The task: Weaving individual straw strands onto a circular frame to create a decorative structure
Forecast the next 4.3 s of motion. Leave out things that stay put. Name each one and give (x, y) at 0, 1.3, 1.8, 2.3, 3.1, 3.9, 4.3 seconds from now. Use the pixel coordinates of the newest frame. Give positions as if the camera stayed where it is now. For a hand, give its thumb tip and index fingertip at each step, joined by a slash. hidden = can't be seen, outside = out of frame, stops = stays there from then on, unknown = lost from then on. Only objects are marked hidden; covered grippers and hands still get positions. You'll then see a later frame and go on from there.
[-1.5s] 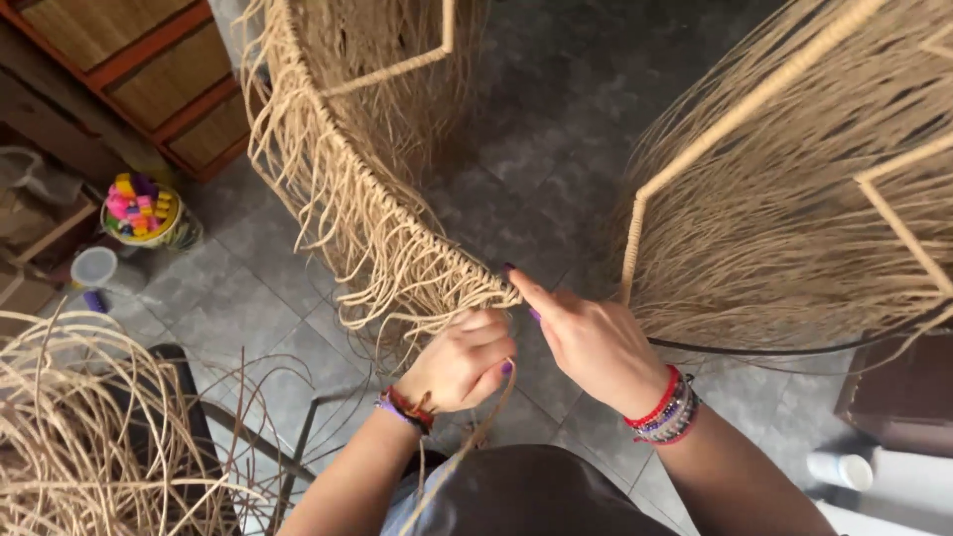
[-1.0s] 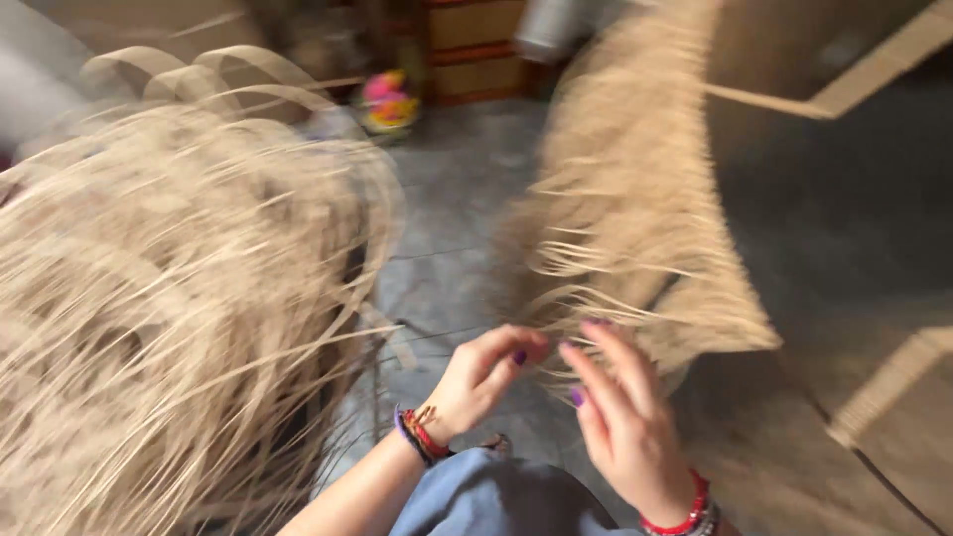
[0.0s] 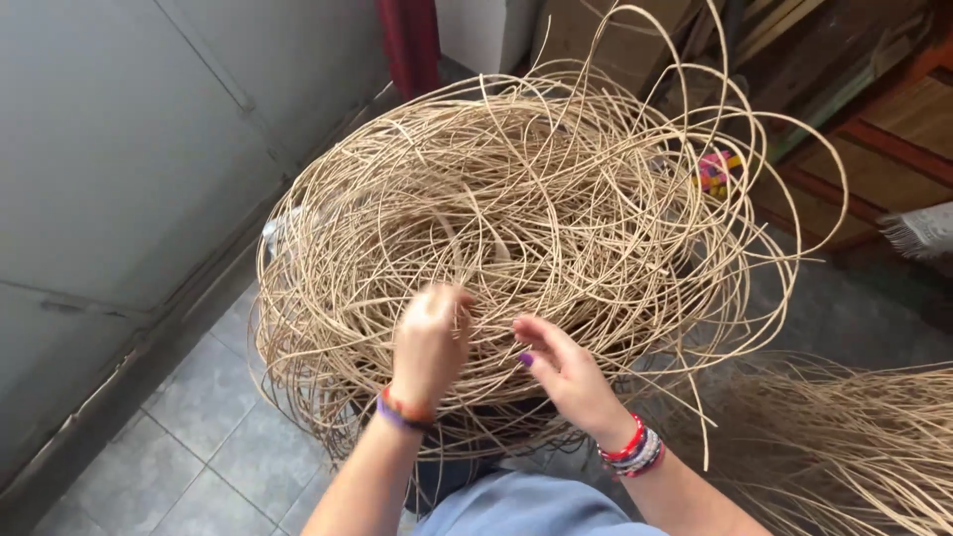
tan straw strand: (451, 253) (646, 352) (658, 348) (645, 329) (609, 297) (629, 313) (653, 351)
left hand: (466, 315)/(470, 306) (605, 310)/(639, 330) (575, 241)/(611, 243) (586, 221)/(623, 230) (657, 277)/(682, 321) (686, 308)/(706, 331) (730, 344)/(750, 380)
right hand: (527, 353)/(516, 317) (718, 463)/(745, 406) (725, 424)/(722, 419) (720, 419)/(714, 422) (662, 454)/(664, 350) (679, 391)/(669, 367) (704, 410)/(678, 399)

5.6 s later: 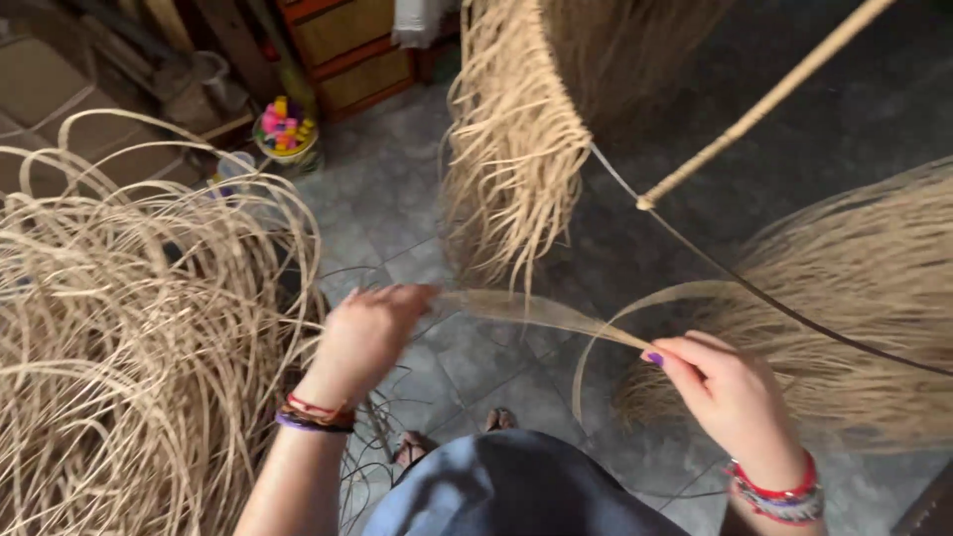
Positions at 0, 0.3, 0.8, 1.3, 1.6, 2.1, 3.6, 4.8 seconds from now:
tan straw strand: (529, 310) (626, 337) (631, 312) (611, 279) (581, 245) (590, 252) (660, 173) (680, 275)
left hand: (429, 324)/(434, 293) (584, 354)/(585, 346) (609, 320)/(607, 311) (602, 298)/(621, 260) (516, 234)/(524, 218) (541, 227)/(542, 236) (609, 212)/(623, 218) (675, 303)/(672, 306)
right hand: (656, 360)/(644, 355) (655, 356)/(646, 359) (656, 317)/(650, 320) (618, 287)/(621, 291) (638, 281)/(639, 285) (643, 287)/(640, 309) (688, 203)/(680, 194) (667, 331)/(660, 307)

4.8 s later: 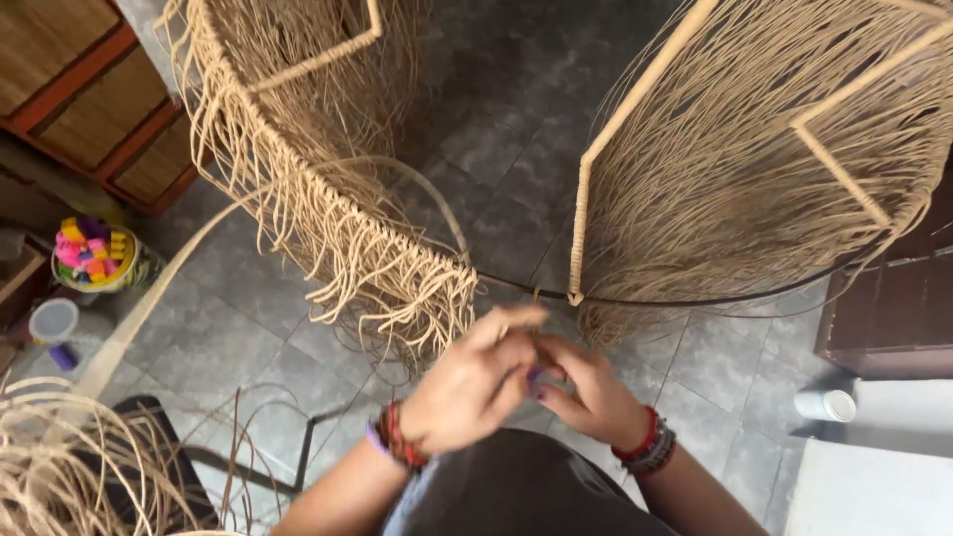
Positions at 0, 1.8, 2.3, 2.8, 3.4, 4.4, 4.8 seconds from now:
tan straw strand: (529, 320) (539, 348) (525, 353) (524, 371) (547, 304) (499, 387) (463, 383)
left hand: (527, 372)/(529, 371) (413, 318)/(434, 319) (357, 321)/(355, 332) (394, 329)/(403, 290) (508, 235)/(508, 284) (442, 389)/(459, 431) (432, 382)/(443, 416)
right hand: (542, 379)/(531, 346) (534, 352)/(524, 345) (531, 355)/(517, 347) (535, 353)/(514, 351) (549, 359)/(541, 351) (499, 415)/(505, 412) (515, 328)/(512, 327)

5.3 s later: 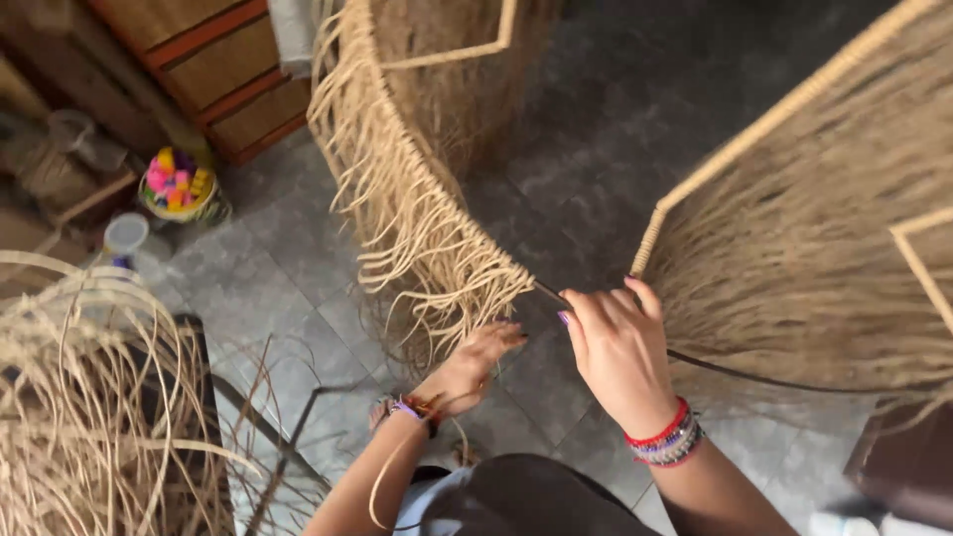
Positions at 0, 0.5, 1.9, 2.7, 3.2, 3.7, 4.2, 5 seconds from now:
left hand: (478, 373)/(526, 337) (424, 401)/(441, 364) outside outside outside outside outside outside
right hand: (564, 312)/(565, 294) (448, 418)/(421, 384) outside outside outside (152, 477)/(159, 488) (157, 494)/(161, 504) (230, 455)/(231, 469)

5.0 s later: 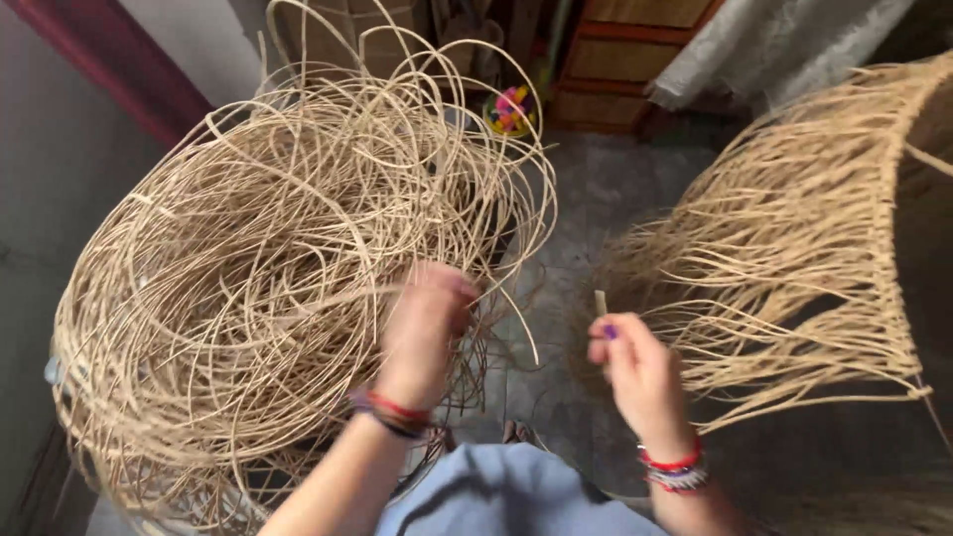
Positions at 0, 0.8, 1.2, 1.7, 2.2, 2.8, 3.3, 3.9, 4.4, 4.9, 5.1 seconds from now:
tan straw strand: (499, 313) (593, 361) (678, 419) (808, 474) (869, 468) (900, 451) (831, 463) (855, 458) (855, 458) (850, 452) (852, 470)
left hand: (448, 299)/(465, 303) (552, 329)/(564, 336) (651, 366)/(657, 382) (800, 451)/(799, 478) (869, 458)/(875, 475) (925, 455)/(935, 466) (792, 316)/(812, 263) (781, 378)/(787, 364) (759, 367)/(771, 372) (772, 389)/(759, 385) (865, 500)/(888, 452)
right hand: (608, 333)/(592, 341) (656, 395)/(639, 392) (726, 450)/(702, 446) (831, 499)/(801, 492) (879, 484)/(846, 481) (886, 463)/(842, 471) outside outside outside outside (859, 484)/(855, 485)

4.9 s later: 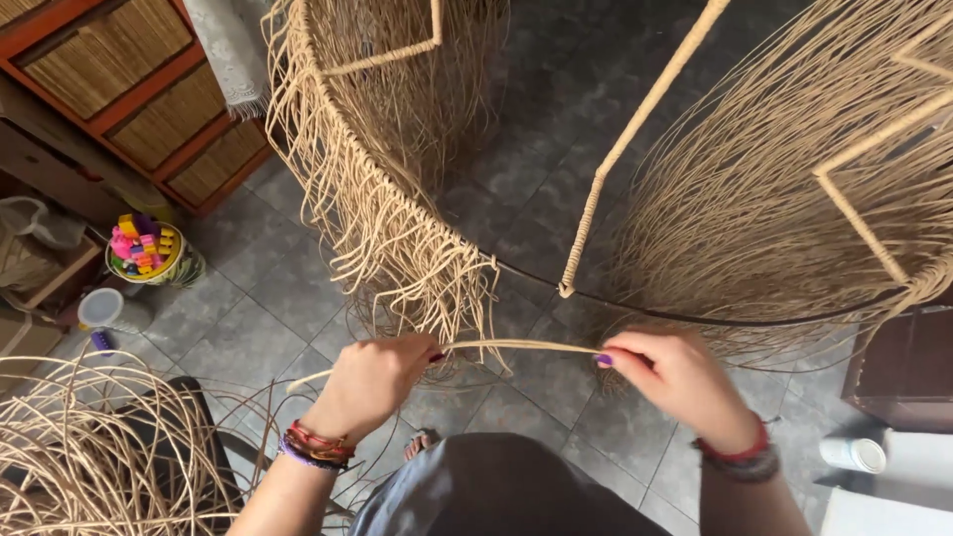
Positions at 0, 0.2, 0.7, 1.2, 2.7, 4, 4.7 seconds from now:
tan straw strand: (521, 344) (522, 371) (514, 368) (506, 354) (542, 318) (525, 318) (512, 307)
left hand: (441, 360)/(435, 361) (537, 400)/(527, 332) (514, 383)/(509, 337) (452, 344)/(464, 344) (530, 366)/(527, 381) (414, 285)/(412, 291) (415, 284)/(420, 287)
right hand: (601, 357)/(599, 360) (538, 371)/(539, 371) (545, 365)/(544, 373) (562, 365)/(554, 379) (542, 343)/(512, 334) (524, 334)/(519, 333) (511, 331)/(502, 322)

